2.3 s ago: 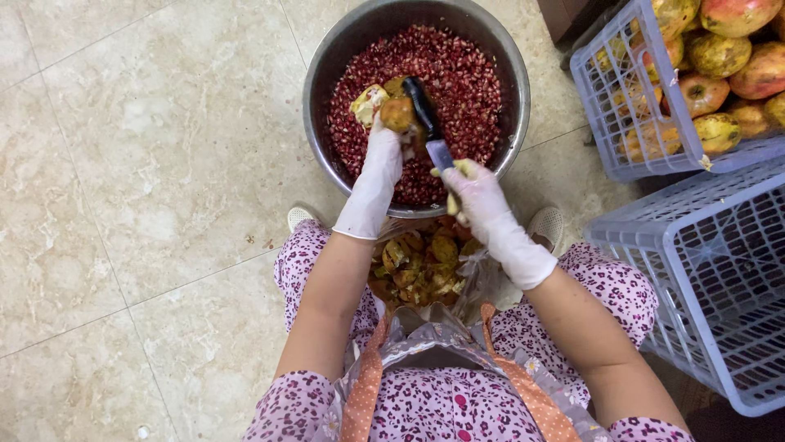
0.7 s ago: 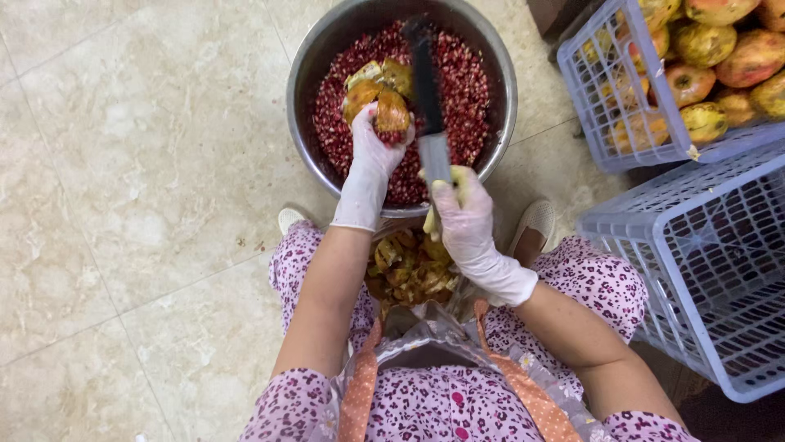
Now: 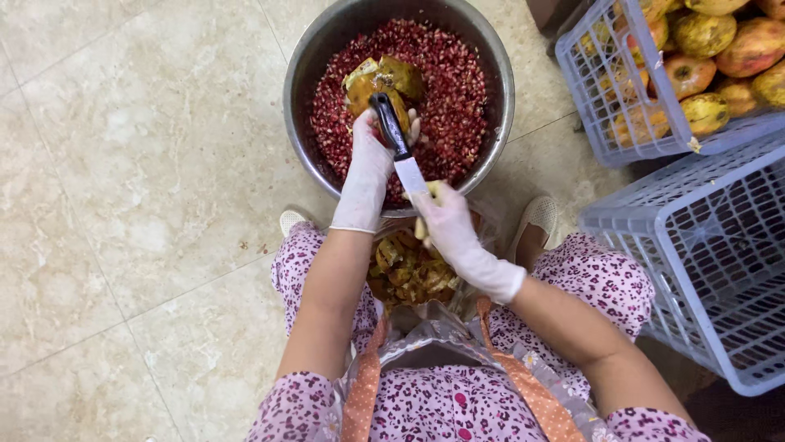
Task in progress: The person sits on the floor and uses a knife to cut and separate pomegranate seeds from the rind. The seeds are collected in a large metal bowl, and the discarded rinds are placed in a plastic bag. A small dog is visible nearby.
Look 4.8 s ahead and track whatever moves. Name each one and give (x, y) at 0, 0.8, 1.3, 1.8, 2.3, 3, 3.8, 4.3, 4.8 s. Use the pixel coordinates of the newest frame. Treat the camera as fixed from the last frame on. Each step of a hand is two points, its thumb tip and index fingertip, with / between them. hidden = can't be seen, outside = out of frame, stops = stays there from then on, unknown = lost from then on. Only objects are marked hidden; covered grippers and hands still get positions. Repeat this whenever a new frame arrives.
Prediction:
black-handled knife: (402, 156) (411, 156) (415, 152) (425, 132) (446, 119) (407, 148) (409, 149) (424, 128) (443, 125)
split-open pomegranate: (381, 88) (382, 88) (382, 87) (383, 92) (398, 93) (386, 100) (394, 103) (389, 99) (394, 94)
left hand: (379, 104)/(392, 102) (384, 106)/(395, 100) (385, 105)/(391, 98) (401, 106)/(402, 100) (395, 127)/(386, 76) (376, 98)/(394, 94) (378, 106)/(394, 101) (383, 113)/(394, 104) (385, 109)/(395, 102)
right hand: (420, 192)/(417, 196) (428, 193)/(421, 197) (432, 185)/(425, 188) (445, 168)/(435, 168) (462, 154)/(447, 156) (425, 185)/(417, 190) (424, 187)/(416, 190) (429, 182)/(423, 181) (435, 181)/(431, 178)

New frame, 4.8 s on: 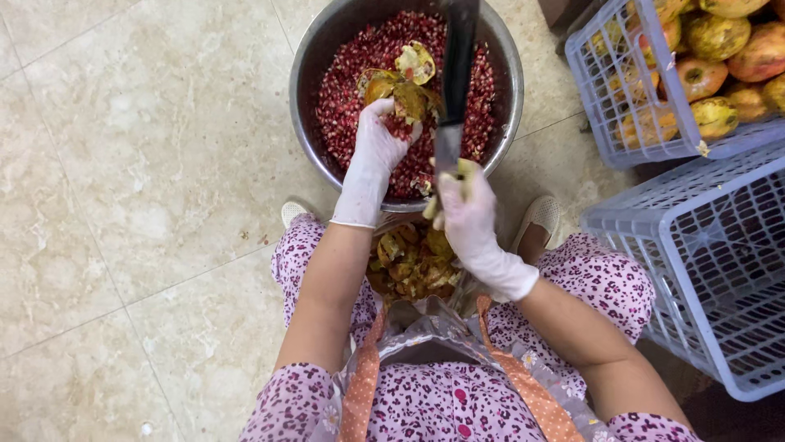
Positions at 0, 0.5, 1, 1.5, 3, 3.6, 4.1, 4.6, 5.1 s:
black-handled knife: (450, 120) (478, 90) (437, 125) (429, 114) (503, 81) (534, 161) (504, 166) (464, 116) (473, 108)
split-open pomegranate: (400, 88) (402, 90) (396, 99) (378, 104) (373, 105) (401, 129) (412, 145) (407, 144) (410, 149)
left hand: (391, 103)/(401, 97) (405, 100)/(407, 91) (399, 112)/(389, 78) (384, 122)/(393, 119) (366, 95)/(355, 77) (390, 108)/(417, 111) (396, 121)/(413, 118) (391, 122)/(415, 120) (400, 126)/(423, 129)
right hand: (440, 178)/(436, 174) (468, 154)/(458, 148) (456, 158)/(441, 160) (448, 158)/(440, 161) (474, 139)/(477, 132) (470, 137)/(478, 138) (458, 147)/(455, 131) (439, 144)/(450, 130) (436, 145)/(439, 131)

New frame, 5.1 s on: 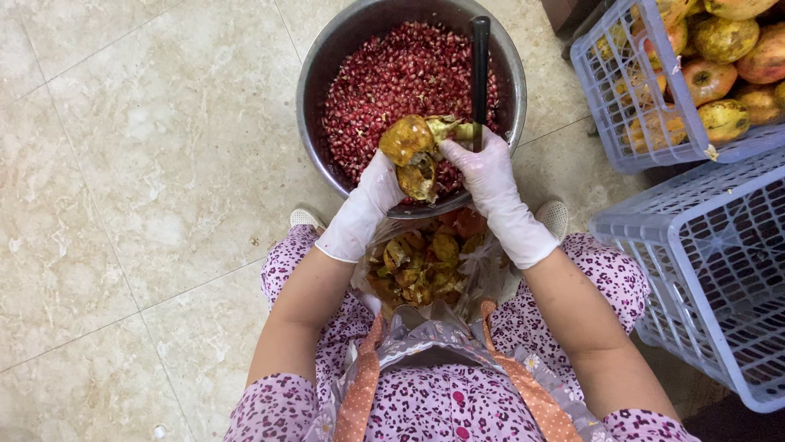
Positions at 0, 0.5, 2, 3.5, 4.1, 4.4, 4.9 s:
black-handled knife: (478, 108) (486, 109) (476, 111) (471, 109) (483, 105) (478, 105) (453, 113)
split-open pomegranate: (416, 150) (417, 148) (408, 100) (420, 114) (422, 109) (411, 108) (409, 114)
left hand: (407, 127)/(429, 129) (400, 125)/(426, 127) (423, 138)/(417, 115) (412, 137)/(427, 134) (407, 141)/(420, 128) (407, 134)/(415, 128) (417, 135)/(423, 133)
right hand: (441, 145)/(445, 131) (455, 142)/(460, 131) (454, 146)/(460, 131) (447, 153)/(449, 130) (450, 143)/(460, 125) (462, 145)/(464, 132) (431, 155)/(440, 138)

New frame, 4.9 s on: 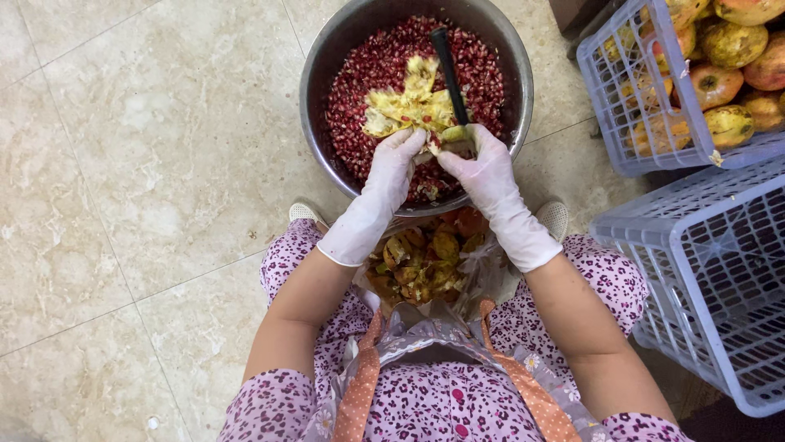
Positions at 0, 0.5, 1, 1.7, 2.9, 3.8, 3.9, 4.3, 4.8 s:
black-handled knife: (460, 110) (472, 108) (474, 103) (467, 106) (474, 107) (456, 108) (465, 101) (467, 105) (490, 93)
split-open pomegranate: (415, 110) (417, 106) (418, 111) (416, 107) (417, 97) (440, 118) (444, 113) (449, 118) (436, 105)
left hand: (422, 131)/(428, 130) (430, 139)/(440, 134) (438, 147)/(446, 134) (436, 154)/(442, 139) (433, 148)/(437, 126) (435, 161)/(440, 157) (434, 159)/(440, 156) (430, 162)/(441, 160) (421, 127)/(429, 111)
right hand: (436, 153)/(446, 136) (444, 148)/(452, 134) (449, 141)/(458, 130) (442, 147)/(453, 134) (467, 145)/(469, 130) (450, 137)/(459, 123) (455, 137)/(461, 128) (461, 135)/(462, 127) (465, 130)/(471, 118)

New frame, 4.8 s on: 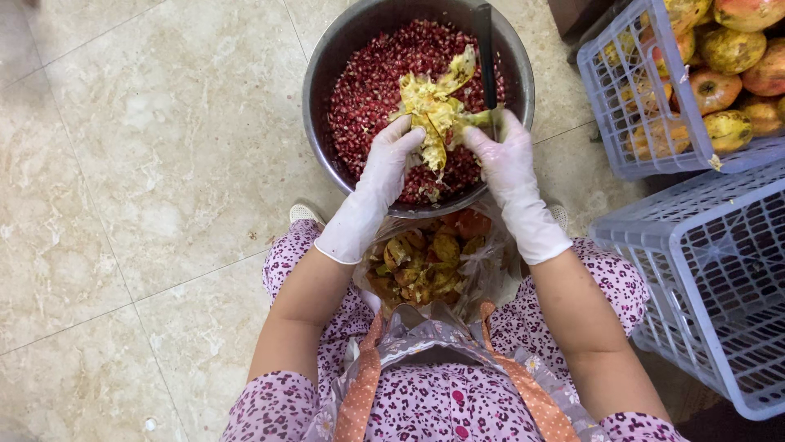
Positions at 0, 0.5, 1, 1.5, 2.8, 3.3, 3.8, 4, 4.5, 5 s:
black-handled knife: (489, 96) (451, 119) (485, 103) (471, 109) (603, 125) (545, 158) (532, 144) (545, 136) (478, 150) (478, 155)
split-open pomegranate: (437, 108) (426, 123) (409, 110) (432, 109) hidden hidden hidden hidden hidden hidden
small pomegranate fragment with pith: hidden hidden hidden hidden (426, 185) (426, 185) (426, 185) (425, 171) (440, 156) (439, 149)
left hand: (421, 130)/(430, 114) (431, 133)/(439, 122) (415, 128)/(418, 113) (440, 131)/(445, 121) (423, 270)/(426, 256) (429, 157)/(440, 131) (413, 170)/(436, 161) (427, 177)/(432, 160) (452, 164)/(451, 144) (441, 158)/(444, 140)
right hand: (466, 133)/(471, 120) (445, 146)/(462, 130) (463, 137)/(475, 137) (450, 144)/(450, 138) (577, 128)/(544, 140) (544, 127)/(517, 110) (528, 147)/(541, 74) (527, 127)/(541, 72) (449, 141)/(449, 139) (445, 151)/(451, 132)

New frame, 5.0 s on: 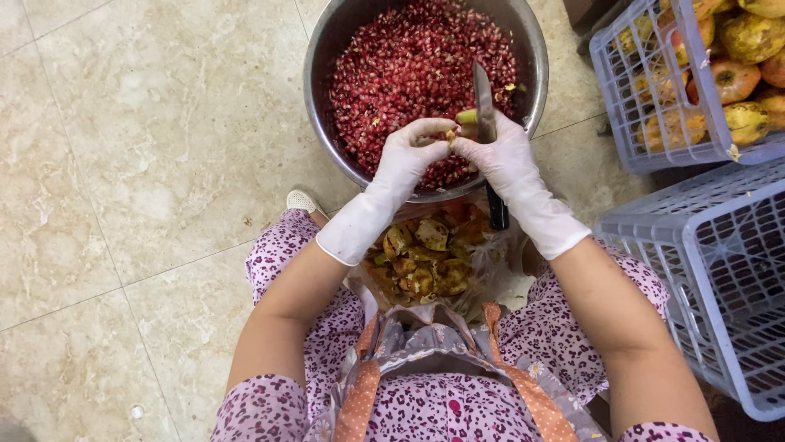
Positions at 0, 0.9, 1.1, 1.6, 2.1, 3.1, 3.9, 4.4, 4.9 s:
small pomegranate fragment with pith: (451, 135) (453, 140) (457, 138) (460, 148) (471, 148) (454, 146) (449, 148) (443, 153) hidden
left hand: (450, 147)/(453, 128) (446, 135)/(452, 124) (447, 135)/(452, 126) (452, 141)/(456, 137) (451, 147)/(458, 142) (459, 159)/(461, 138) (450, 135)/(451, 140) (447, 134)/(451, 142) (447, 269)/(460, 236)
right hand: (454, 140)/(461, 120) (459, 146)/(458, 127) (461, 143)/(459, 122) (465, 132)/(463, 135) (483, 115)/(468, 138) (459, 146)/(463, 133) (462, 153)/(462, 132) (454, 153)/(458, 138) (502, 139)/(508, 123)

